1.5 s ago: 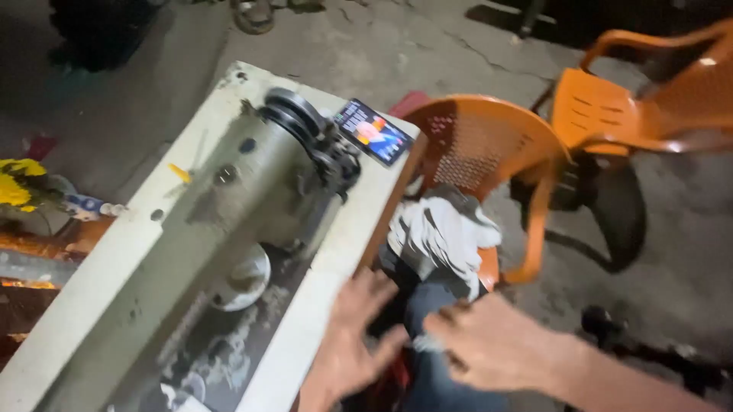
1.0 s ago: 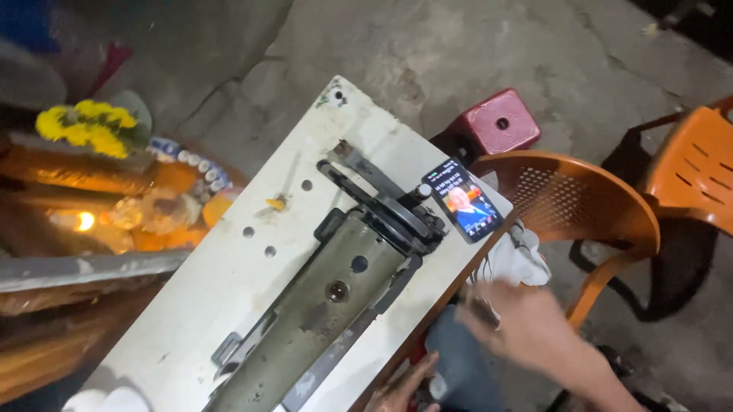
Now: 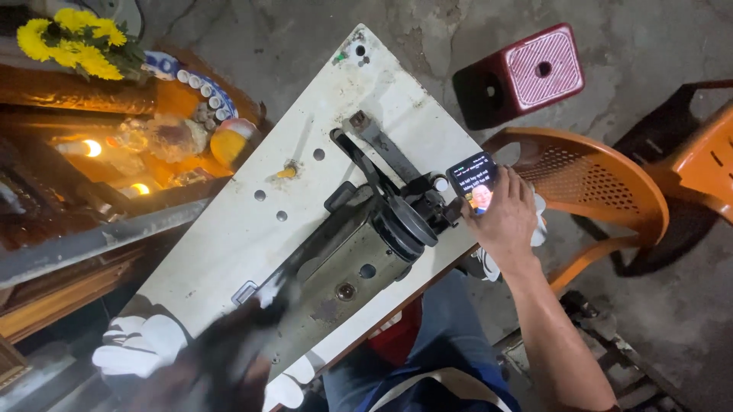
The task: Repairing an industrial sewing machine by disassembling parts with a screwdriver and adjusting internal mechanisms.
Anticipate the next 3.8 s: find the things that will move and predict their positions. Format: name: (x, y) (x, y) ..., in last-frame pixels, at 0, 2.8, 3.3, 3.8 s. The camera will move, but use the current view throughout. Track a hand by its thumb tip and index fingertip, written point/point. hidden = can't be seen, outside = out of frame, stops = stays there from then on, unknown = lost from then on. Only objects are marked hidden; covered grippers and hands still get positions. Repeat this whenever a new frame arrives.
gray-handled screwdriver: (273, 288) (345, 161) (380, 158) (386, 160)
left hand: (288, 340)/(265, 328) (345, 174)/(314, 148) (372, 179)/(364, 154) (374, 184)/(375, 161)
right hand: (463, 201)/(497, 168) (602, 181)/(617, 177) unknown

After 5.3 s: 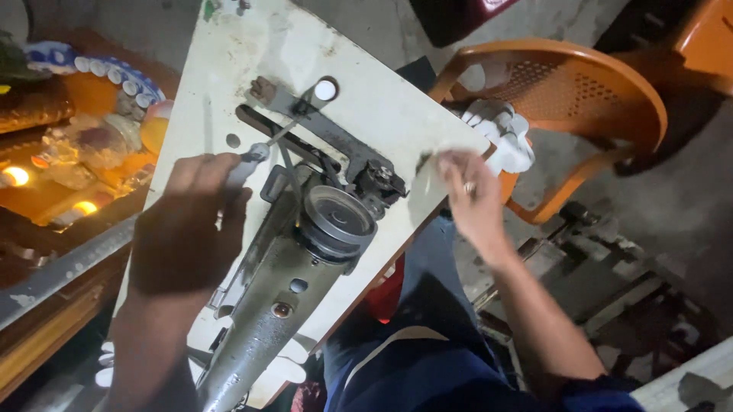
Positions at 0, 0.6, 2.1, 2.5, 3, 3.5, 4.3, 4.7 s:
gray-handled screwdriver: (257, 153) (263, 161) (261, 163) (266, 165) (274, 160) (288, 158) (271, 150) (260, 157)
left hand: (239, 188)/(240, 159) (248, 186)/(224, 159) (253, 202)/(243, 171) (261, 200)/(251, 171) (270, 195)/(256, 168) (280, 198)/(277, 170) (262, 185)/(260, 157) (256, 186)/(243, 157)
right hand: (442, 166)/(437, 159) (392, 221)/(383, 191) (401, 217)/(385, 205) (402, 217)/(387, 204) (399, 197)/(400, 174) (399, 192)/(397, 178) (395, 190)/(399, 175) (400, 184)/(400, 174)

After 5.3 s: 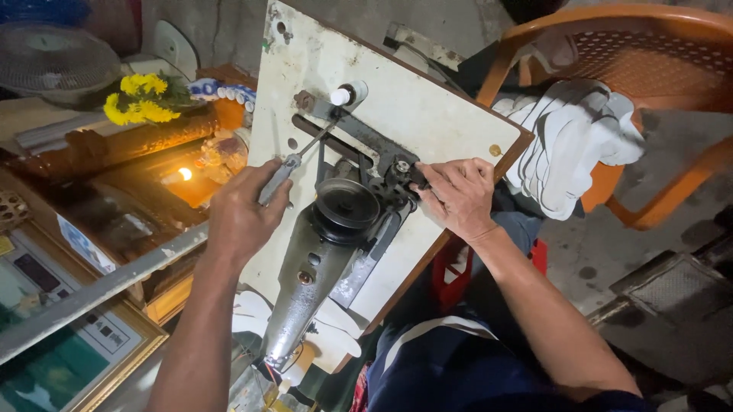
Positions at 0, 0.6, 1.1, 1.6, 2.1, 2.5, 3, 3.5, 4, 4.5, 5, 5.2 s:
gray-handled screwdriver: (292, 162) (297, 143) (287, 136) (281, 131) (278, 145) (291, 148) (296, 151) (286, 135) (285, 135) (288, 137) (285, 137) (280, 144)
left hand: (289, 184)/(280, 164) (293, 165)/(287, 156) (269, 135)/(243, 121) (272, 127)/(246, 129) (249, 137)/(224, 144) (270, 175)/(271, 154) (296, 167)/(279, 160) (274, 155)/(258, 134) (258, 134)/(251, 154) (268, 137)/(253, 134) (276, 155)/(246, 139) (265, 135)/(230, 138)
right hand: (420, 181)/(418, 167) (421, 183)/(419, 169) (420, 181)/(417, 166) (417, 179)/(414, 165) (417, 180)/(415, 167) (418, 181)/(417, 168) (426, 176)/(417, 172) (426, 176)/(421, 174) (421, 174)/(418, 171) (420, 187)/(421, 173) (713, 67)/outside (670, 70)/outside

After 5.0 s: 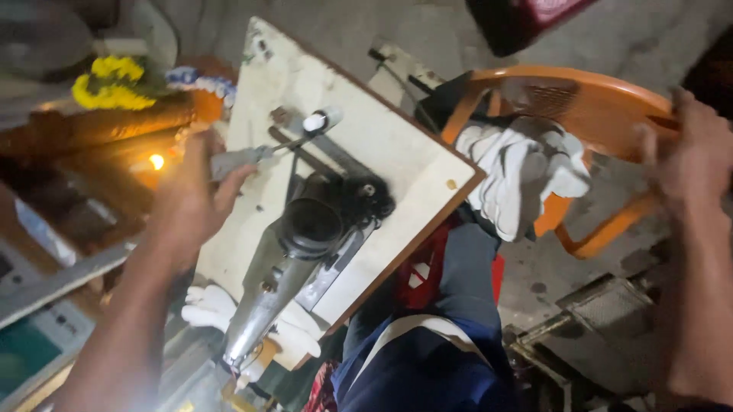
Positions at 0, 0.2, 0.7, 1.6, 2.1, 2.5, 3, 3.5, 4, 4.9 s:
gray-handled screwdriver: (259, 153) (253, 158) (239, 166) (256, 165) (261, 164) (249, 176) (196, 273) (331, 338) (372, 277) (371, 316)
left hand: (248, 170)/(219, 151) (238, 150)/(204, 148) (232, 163)/(219, 156) (271, 161)/(241, 173) (271, 154)/(237, 157) (257, 184)/(244, 176) (182, 304)/(161, 280) (340, 368)/(314, 348) (392, 297)/(371, 291) (386, 338)/(367, 328)
right hand: (642, 130)/(676, 90) (606, 130)/(661, 89) (416, 147)/(432, 125) (419, 148)/(428, 127) (421, 148)/(434, 130) (426, 142)/(444, 144) (432, 142)/(444, 133) (430, 144)/(442, 134) (426, 144)/(441, 129) (425, 213)/(386, 200)

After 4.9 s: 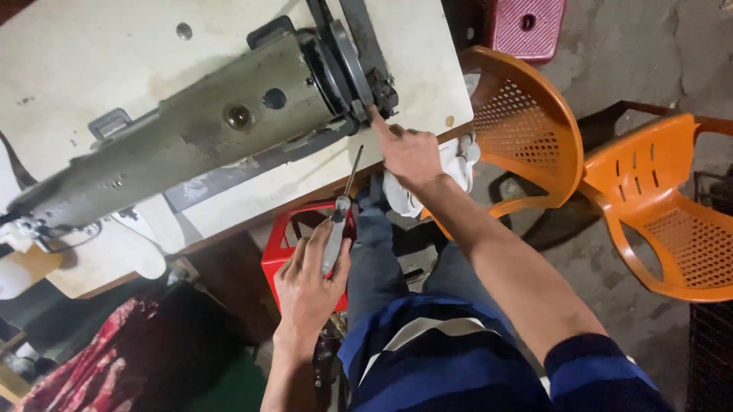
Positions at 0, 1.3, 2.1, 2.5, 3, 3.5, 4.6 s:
gray-handled screwdriver: (340, 212) (358, 182) (359, 170) (359, 167) (372, 139) (367, 116) (355, 163)
left hand: (347, 240)/(333, 223) (363, 210)/(351, 192) (361, 203)/(355, 179) (362, 203)/(355, 179) (372, 169)/(360, 148) (384, 121)/(356, 124) (350, 195)/(349, 169)
right hand: (394, 143)/(372, 108) (397, 151)/(376, 120) (392, 150)/(376, 120) (391, 150)/(376, 119) (392, 150)/(386, 139) (409, 138)/(412, 124) (385, 144)/(372, 118)

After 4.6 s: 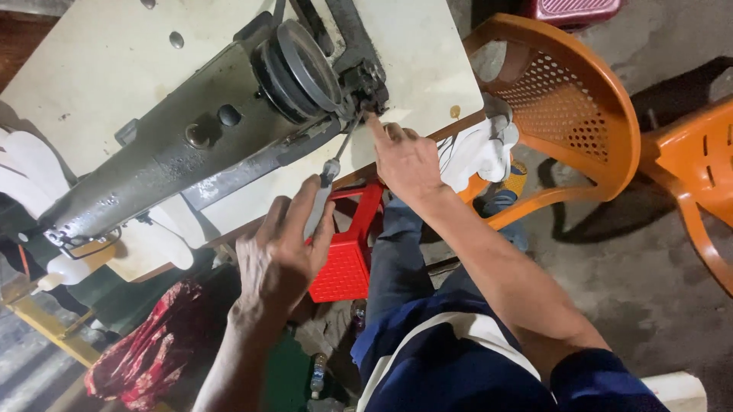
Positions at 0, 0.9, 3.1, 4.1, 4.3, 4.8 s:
gray-handled screwdriver: (329, 174) (332, 160) (336, 140) (346, 191) (345, 198) (346, 205)
left hand: (325, 208)/(321, 181) (329, 193)/(327, 168) (354, 159)/(315, 151) (355, 223)/(333, 202) (352, 231)/(331, 210) (353, 236)/(331, 216)
right hand: (383, 141)/(366, 114) (381, 142)/(369, 114) (376, 113)/(374, 113) (382, 146)/(376, 117) (375, 134)/(379, 114) (376, 130)/(378, 114)

